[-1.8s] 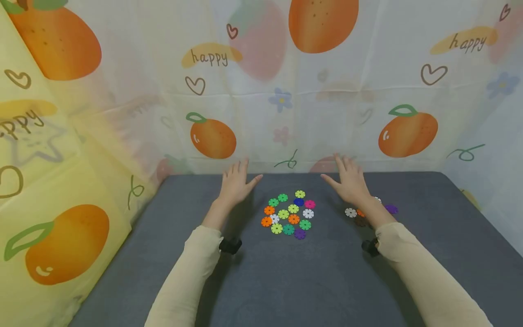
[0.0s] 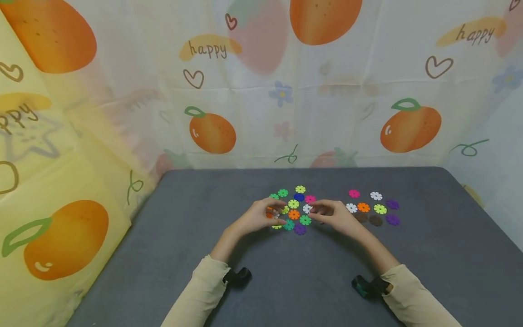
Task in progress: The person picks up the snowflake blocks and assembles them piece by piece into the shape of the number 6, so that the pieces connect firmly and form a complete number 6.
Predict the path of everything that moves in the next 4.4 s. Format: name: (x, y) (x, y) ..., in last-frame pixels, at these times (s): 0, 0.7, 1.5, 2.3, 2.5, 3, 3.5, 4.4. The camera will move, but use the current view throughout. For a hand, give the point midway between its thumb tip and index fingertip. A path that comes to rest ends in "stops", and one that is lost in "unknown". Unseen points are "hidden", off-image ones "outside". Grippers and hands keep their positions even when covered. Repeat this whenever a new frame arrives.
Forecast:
teal snowflake block: (288, 225) (288, 225) (288, 225) (289, 225) (289, 225) (290, 225) (289, 224) (290, 215)
left hand: (282, 214) (285, 220) (285, 225) (284, 225) (284, 225) (285, 226) (283, 223) (284, 214)

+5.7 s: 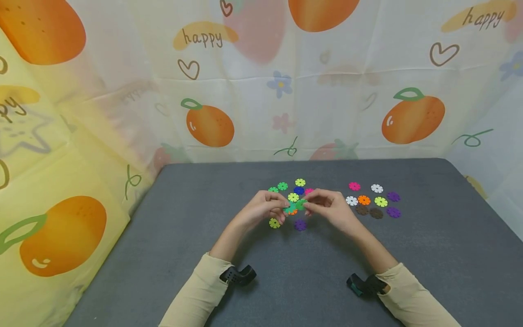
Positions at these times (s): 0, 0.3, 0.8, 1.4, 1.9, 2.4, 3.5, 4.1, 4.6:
teal snowflake block: (290, 208) (289, 203) (290, 201) (291, 202) (293, 205) (292, 206) (294, 194) stops
green snowflake block: (301, 204) (302, 199) (303, 198) (302, 200) (302, 201) (301, 204) (307, 192) stops
left hand: (284, 204) (283, 201) (284, 198) (286, 199) (287, 203) (288, 204) (292, 195) stops
right hand: (299, 203) (299, 198) (299, 199) (299, 201) (299, 205) (298, 208) (304, 194) stops

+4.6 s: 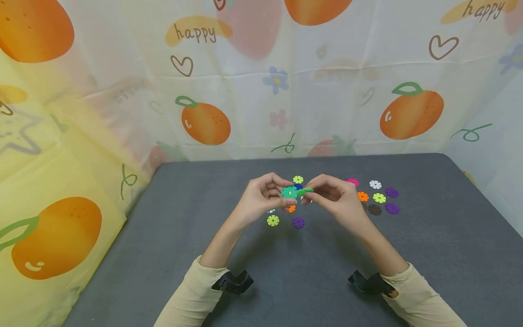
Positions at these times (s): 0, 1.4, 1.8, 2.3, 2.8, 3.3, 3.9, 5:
teal snowflake block: (289, 193) (291, 196) (290, 198) (284, 195) (281, 193) stops
green snowflake block: (304, 192) (303, 194) (301, 195) (296, 195) (293, 192) stops
purple snowflake block: (298, 223) (298, 223) (298, 223) (298, 223) (298, 223) (299, 221) (302, 222) (306, 200)
right hand: (301, 195) (299, 200) (297, 198) (295, 199) (295, 214) (293, 221) (295, 223) (301, 197)

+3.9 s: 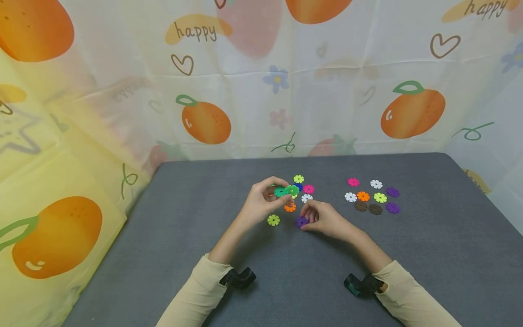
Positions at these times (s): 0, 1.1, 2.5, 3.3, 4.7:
green snowflake block: (293, 191) (290, 191) (294, 194) (294, 195) (281, 198)
purple snowflake block: (302, 222) (306, 199) (307, 197) (306, 198) (300, 201)
right hand: (296, 222) (302, 196) (303, 192) (301, 194) (298, 197)

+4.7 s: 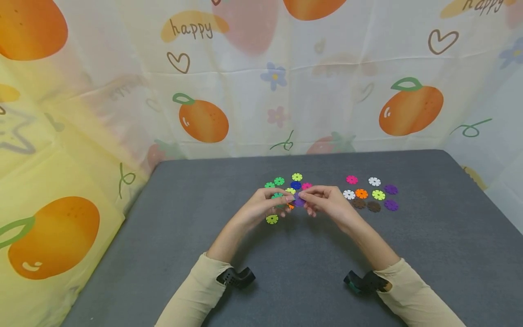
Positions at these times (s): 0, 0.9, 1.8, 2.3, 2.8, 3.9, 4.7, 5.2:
purple snowflake block: (298, 199) (292, 196) (291, 197) (290, 197) (290, 195) stops
left hand: (288, 198) (283, 195) stops
right hand: (296, 195) (306, 198) (300, 199) (305, 198) (299, 195) stops

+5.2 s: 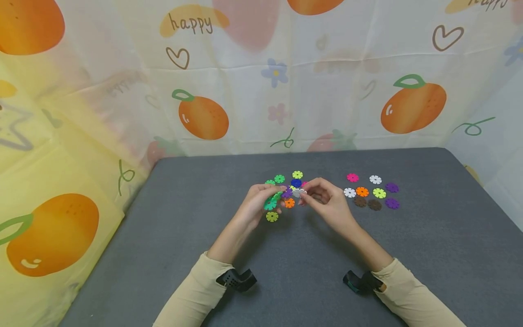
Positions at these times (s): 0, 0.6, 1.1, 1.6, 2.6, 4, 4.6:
purple snowflake block: (287, 193) (289, 196) (289, 198) (288, 203) (283, 197) stops
orange snowflake block: (289, 203) (289, 203) (289, 203) (289, 203) (289, 203) (303, 193) (302, 194)
right hand: (297, 194) (297, 200) (295, 200) (292, 200) (287, 205) (298, 191) (297, 191)

